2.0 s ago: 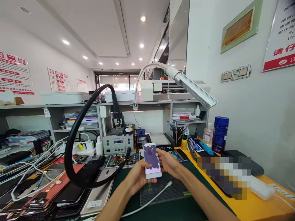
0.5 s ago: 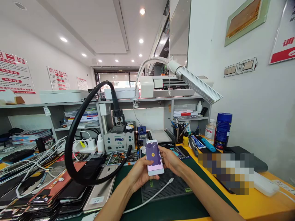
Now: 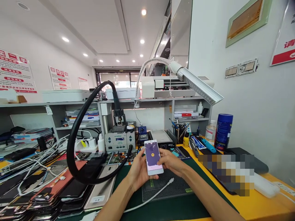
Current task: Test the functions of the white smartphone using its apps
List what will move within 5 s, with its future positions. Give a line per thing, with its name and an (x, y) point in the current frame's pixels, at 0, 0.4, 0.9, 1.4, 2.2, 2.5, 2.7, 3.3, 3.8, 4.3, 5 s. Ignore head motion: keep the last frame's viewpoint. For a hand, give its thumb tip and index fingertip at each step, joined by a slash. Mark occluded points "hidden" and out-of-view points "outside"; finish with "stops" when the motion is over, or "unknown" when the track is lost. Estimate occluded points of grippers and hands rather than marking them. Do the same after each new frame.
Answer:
left hand: (146, 147)/(157, 154) (147, 148)/(157, 153) (146, 148)/(158, 153) (146, 148)/(157, 154) (145, 148)/(157, 154) (145, 148)/(157, 154) (146, 148)/(158, 154) (147, 149)/(159, 154) (149, 149)/(161, 157) (148, 150)/(161, 157) (149, 150)/(162, 159)
right hand: (157, 164)/(151, 153) (153, 163)/(150, 152) (155, 160)/(151, 153) (156, 149)/(152, 153) (156, 149)/(152, 155) (157, 145)/(151, 154) (156, 148)/(151, 154) (161, 142)/(152, 154) (160, 143)/(152, 154) (157, 146)/(151, 154) (157, 146)/(154, 156)

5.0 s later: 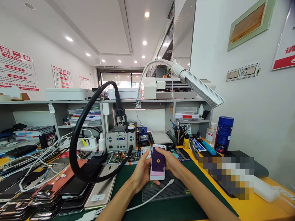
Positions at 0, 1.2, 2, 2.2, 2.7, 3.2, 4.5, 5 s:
white smartphone: (158, 162) (154, 158) (152, 157) (152, 157) (153, 158) (154, 159) (152, 160) (154, 158)
left hand: (150, 150)/(163, 160) (143, 147)/(158, 152) (142, 147)/(156, 152) (143, 147)/(157, 152) (145, 148)/(158, 153) (147, 149)/(159, 154) (145, 151)/(155, 152) unknown
right hand: (158, 147)/(154, 156) (156, 155)/(150, 152) (158, 169)/(150, 152) (158, 169)/(150, 153) (158, 168)/(151, 156) (159, 168)/(151, 155) unknown

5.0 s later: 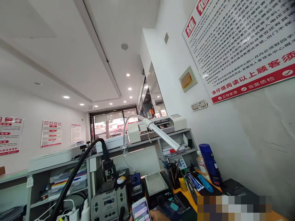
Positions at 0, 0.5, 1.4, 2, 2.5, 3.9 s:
white smartphone: (145, 220) (147, 216) (140, 216) (144, 218) stops

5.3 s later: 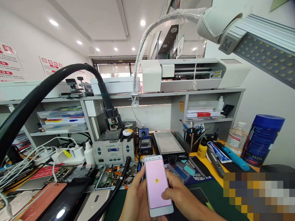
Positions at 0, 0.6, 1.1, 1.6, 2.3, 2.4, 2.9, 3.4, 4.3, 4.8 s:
white smartphone: (158, 185) (159, 186) (162, 189) (161, 186) (151, 176) (151, 176) (154, 178) (157, 181) (160, 185) (161, 186)
left hand: (146, 166)/(168, 173) (148, 167)/(169, 176) (153, 171)/(167, 171) (147, 166)/(168, 172) (139, 161)/(160, 165) (139, 160)/(159, 164) (142, 163)/(162, 167) (146, 164)/(165, 168) (150, 168)/(166, 168) (151, 168)/(166, 168)
right hand: (166, 198)/(152, 172) (157, 193)/(152, 174) (156, 175)/(155, 181) (160, 169)/(155, 174) (157, 177)/(158, 168) (156, 181)/(158, 167) (156, 183)/(159, 164) (157, 177)/(160, 162) (161, 166)/(163, 158) (166, 159)/(169, 153)

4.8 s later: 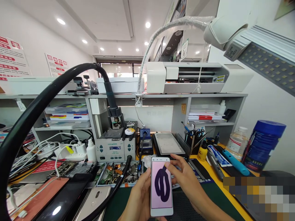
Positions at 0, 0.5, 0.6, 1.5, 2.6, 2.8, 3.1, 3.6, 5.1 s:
white smartphone: (162, 185) (165, 190) (165, 192) (165, 190) (155, 176) (154, 175) (150, 171) (148, 168) (154, 175)
left hand: (152, 167)/(167, 168) (156, 170)/(173, 175) (156, 169)/(174, 175) (154, 170)/(171, 175) (141, 162)/(160, 164) (140, 160)/(159, 163) (137, 157)/(157, 161) (135, 155)/(157, 162) (141, 159)/(161, 165)
right hand: (167, 159)/(170, 154) (166, 162)/(167, 155) (165, 163)/(167, 155) (158, 178)/(159, 168) (152, 195)/(155, 170) (154, 187)/(158, 167) (157, 181)/(163, 163) (158, 177)/(163, 162) (162, 168)/(167, 158)

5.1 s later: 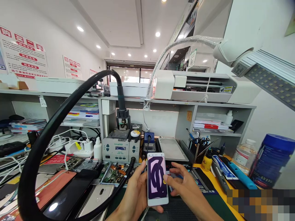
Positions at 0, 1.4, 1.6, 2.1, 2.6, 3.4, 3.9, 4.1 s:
white smartphone: (157, 179) (163, 190) (163, 189) (154, 175) stops
left hand: (146, 161)/(165, 169) (156, 167)/(176, 179) (156, 166)/(176, 178) (142, 158)/(161, 167) (141, 158)/(158, 163) (143, 159)/(160, 165) (142, 158)/(158, 162) (143, 158)/(159, 163)
right hand: (166, 172)/(170, 164) (172, 164)/(172, 161) (177, 162)/(171, 163) (178, 169)/(173, 167) (159, 213)/(163, 211) (168, 209)/(162, 215) (167, 218)/outside (169, 213)/(163, 218)

